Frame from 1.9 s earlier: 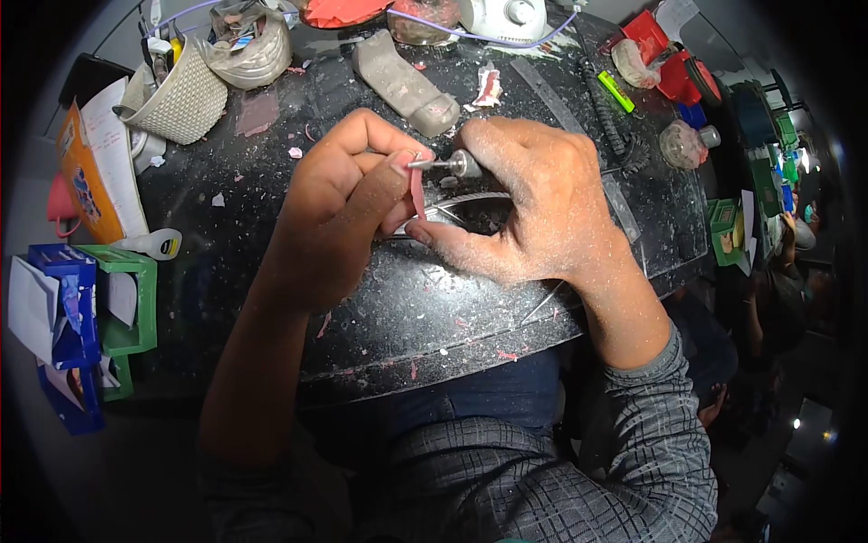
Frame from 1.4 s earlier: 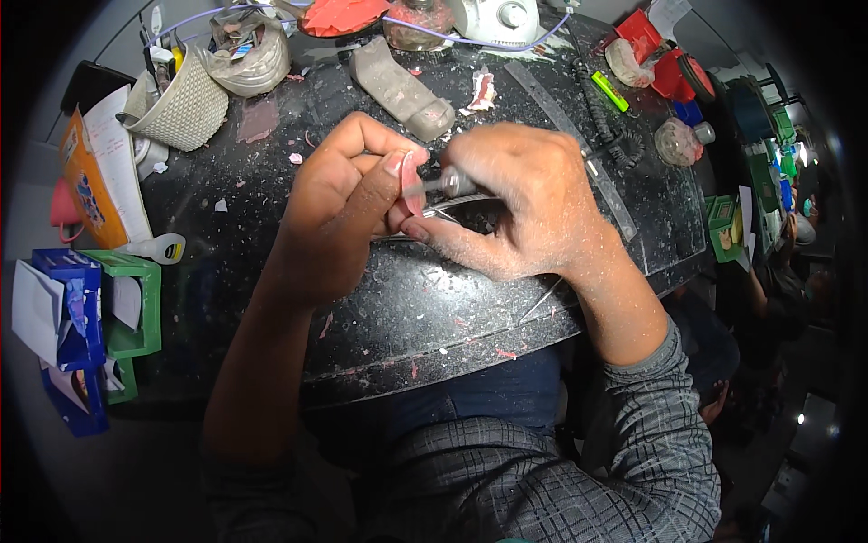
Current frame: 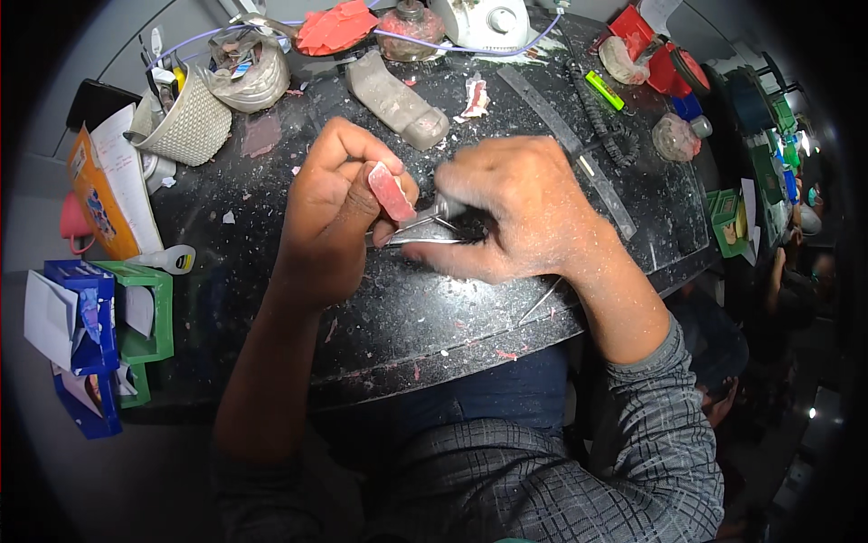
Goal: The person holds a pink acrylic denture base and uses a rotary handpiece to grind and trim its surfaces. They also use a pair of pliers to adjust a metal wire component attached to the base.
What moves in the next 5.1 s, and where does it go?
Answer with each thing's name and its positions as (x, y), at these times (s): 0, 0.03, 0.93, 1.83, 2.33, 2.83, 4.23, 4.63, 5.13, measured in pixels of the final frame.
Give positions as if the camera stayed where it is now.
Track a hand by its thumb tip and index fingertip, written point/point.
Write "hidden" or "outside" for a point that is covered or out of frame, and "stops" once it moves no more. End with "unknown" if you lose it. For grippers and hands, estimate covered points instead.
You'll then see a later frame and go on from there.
pink acrylic denture base: (391, 193) (390, 193) (402, 198) (392, 186) (394, 185) (396, 204) (409, 163) (418, 172) (426, 177)
rotary handpiece: (453, 206) (455, 219) (449, 191) (449, 200) (452, 194) (488, 175) (499, 151) (502, 158) (519, 176)
left hand: (381, 162)/(390, 163) (380, 163)/(389, 164) (392, 166)/(403, 172) (386, 160)/(392, 162) (385, 159)/(393, 159) (399, 178)/(392, 163) (395, 181)/(390, 150) (413, 200)/(398, 171) (410, 205)/(412, 192)
right hand: (424, 252)/(468, 208) (425, 256)/(466, 212) (418, 235)/(470, 198) (413, 235)/(475, 205) (417, 230)/(477, 202) (444, 199)/(458, 171) (444, 168)/(463, 154) (449, 170)/(450, 144) (474, 177)/(451, 165)

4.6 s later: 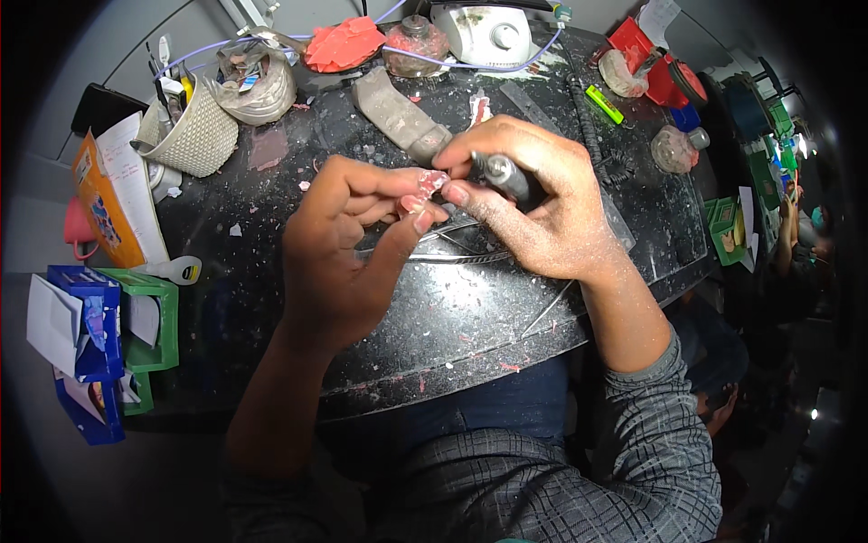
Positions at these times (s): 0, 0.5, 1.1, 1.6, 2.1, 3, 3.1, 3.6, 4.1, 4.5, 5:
pink acrylic denture base: (425, 190) (432, 194) (430, 190) (420, 187) (422, 191) (420, 188) (421, 185) (420, 189) (411, 184) (408, 180) (403, 179)
rotary handpiece: (506, 176) (522, 194) (511, 186) (482, 175) (467, 185) (460, 184) stops
left hand: (420, 217)/(405, 189) (416, 222)/(419, 210) (431, 219)/(419, 194) (426, 207)/(422, 154) (423, 207)/(431, 166) (418, 207)/(426, 165) (416, 205)/(426, 167) (412, 199)/(427, 163) (410, 201)/(415, 159) (414, 199)/(407, 153) (412, 201)/(403, 152)
right hand: (455, 188)/(456, 162) (479, 194)/(457, 183) (461, 189)/(451, 170) (434, 212)/(467, 173) (425, 224)/(473, 193) (424, 219)/(474, 190) (423, 220)/(471, 192) (422, 218)/(473, 191) (422, 219)/(466, 191) stops

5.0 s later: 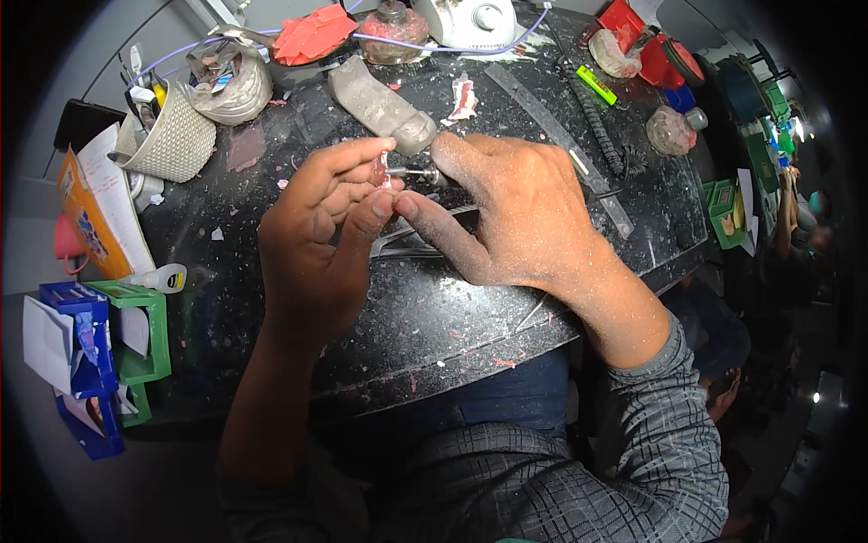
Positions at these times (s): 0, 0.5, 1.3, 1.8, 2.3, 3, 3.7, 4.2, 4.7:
pink acrylic denture base: (381, 171) (392, 178) (395, 181) (398, 182) (394, 190) (394, 189) (389, 220) (395, 236) (399, 245)
rotary handpiece: (441, 176) (443, 168) (443, 169) (446, 171) (447, 163) (438, 176) (463, 192) (456, 214) (445, 220)
left hand: (391, 194)/(380, 142) (387, 191)/(396, 150) (389, 195)/(398, 153) (402, 200)/(400, 151) (386, 190)/(399, 152) (384, 185)/(402, 155) (372, 187)/(390, 203) (391, 196)/(392, 211) (397, 201)/(394, 221)
right hand: (407, 215)/(453, 175) (410, 210)/(456, 170) (411, 210)/(455, 177) (413, 212)/(455, 181) (409, 206)/(457, 173) (407, 213)/(452, 177) (424, 245)/(460, 190) (419, 273)/(474, 213) (414, 266)/(452, 216)

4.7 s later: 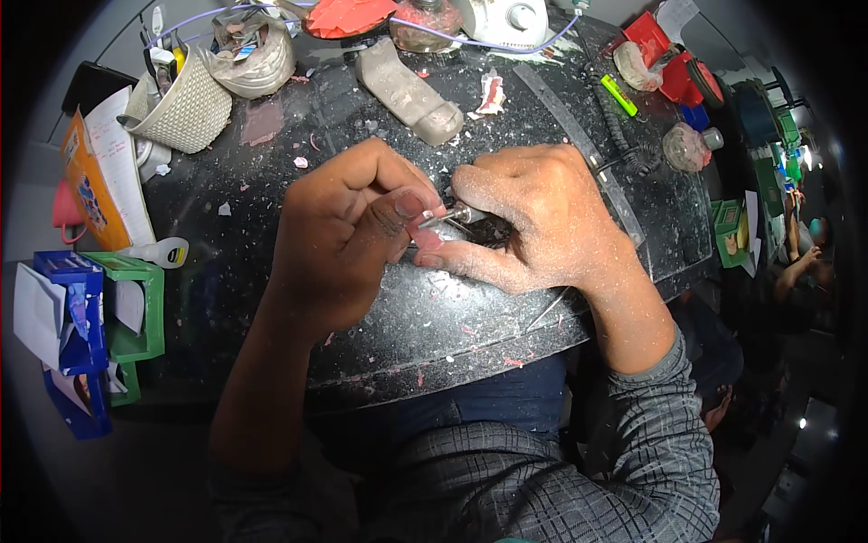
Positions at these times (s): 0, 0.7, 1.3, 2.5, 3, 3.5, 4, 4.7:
pink acrylic denture base: (425, 233) (421, 232) (424, 229) (421, 189) (451, 188) (427, 191) (417, 188) (416, 186)
rotary handpiece: (469, 213) (468, 217) (478, 215) (524, 184) (546, 191) (496, 179) (483, 188) (480, 189)
left hand: (428, 188)/(419, 209) (426, 186)/(418, 207) (427, 186)/(418, 206) (425, 197)/(438, 196) (450, 217)/(442, 142) (441, 224)/(434, 150) (411, 205)/(420, 155) (401, 199)/(429, 153)
right hand: (434, 257)/(475, 209) (436, 261)/(475, 211) (432, 262)/(481, 209) (461, 210)/(496, 188) (476, 185)/(479, 161) (445, 240)/(508, 193) (429, 263)/(499, 190) (425, 254)/(502, 195)

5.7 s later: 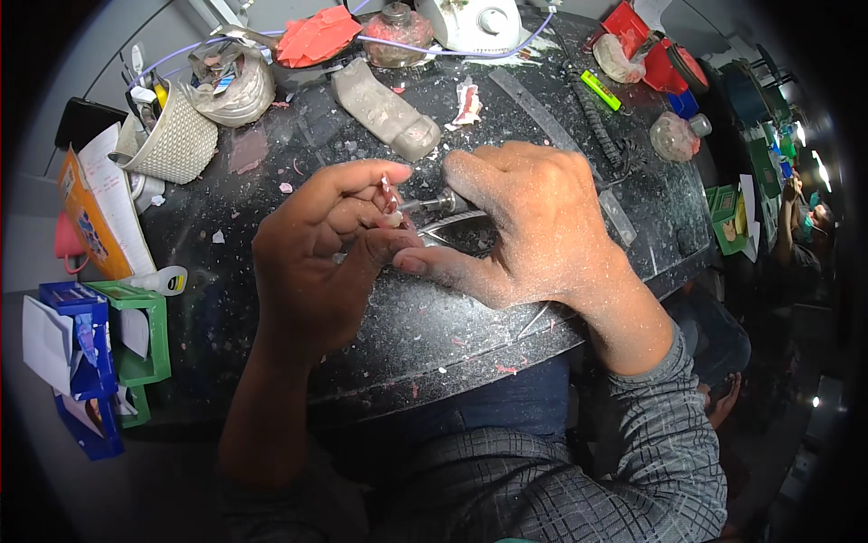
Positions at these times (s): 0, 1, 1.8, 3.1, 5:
right hand: (410, 268)/(478, 201) (409, 269)/(474, 192) (405, 261)/(460, 181) (401, 261)/(461, 187) (400, 272)/(486, 212)

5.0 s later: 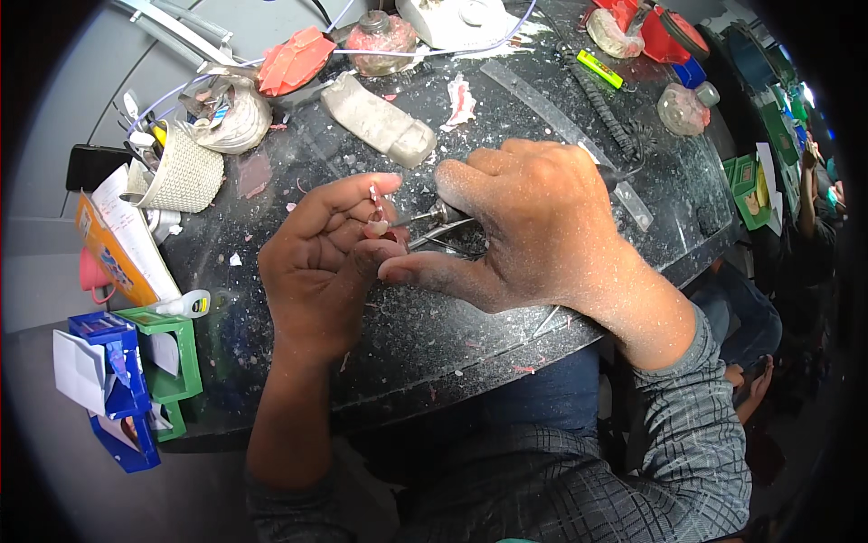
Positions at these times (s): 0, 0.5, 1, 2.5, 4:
left hand: (390, 229)/(377, 176) (396, 236)/(383, 179) (392, 231)/(380, 176) (373, 219)/(405, 167) (369, 209)/(374, 172)
right hand: (402, 282)/(483, 214) (403, 280)/(480, 211) (403, 280)/(485, 211) (419, 250)/(440, 160) (408, 245)/(466, 193)

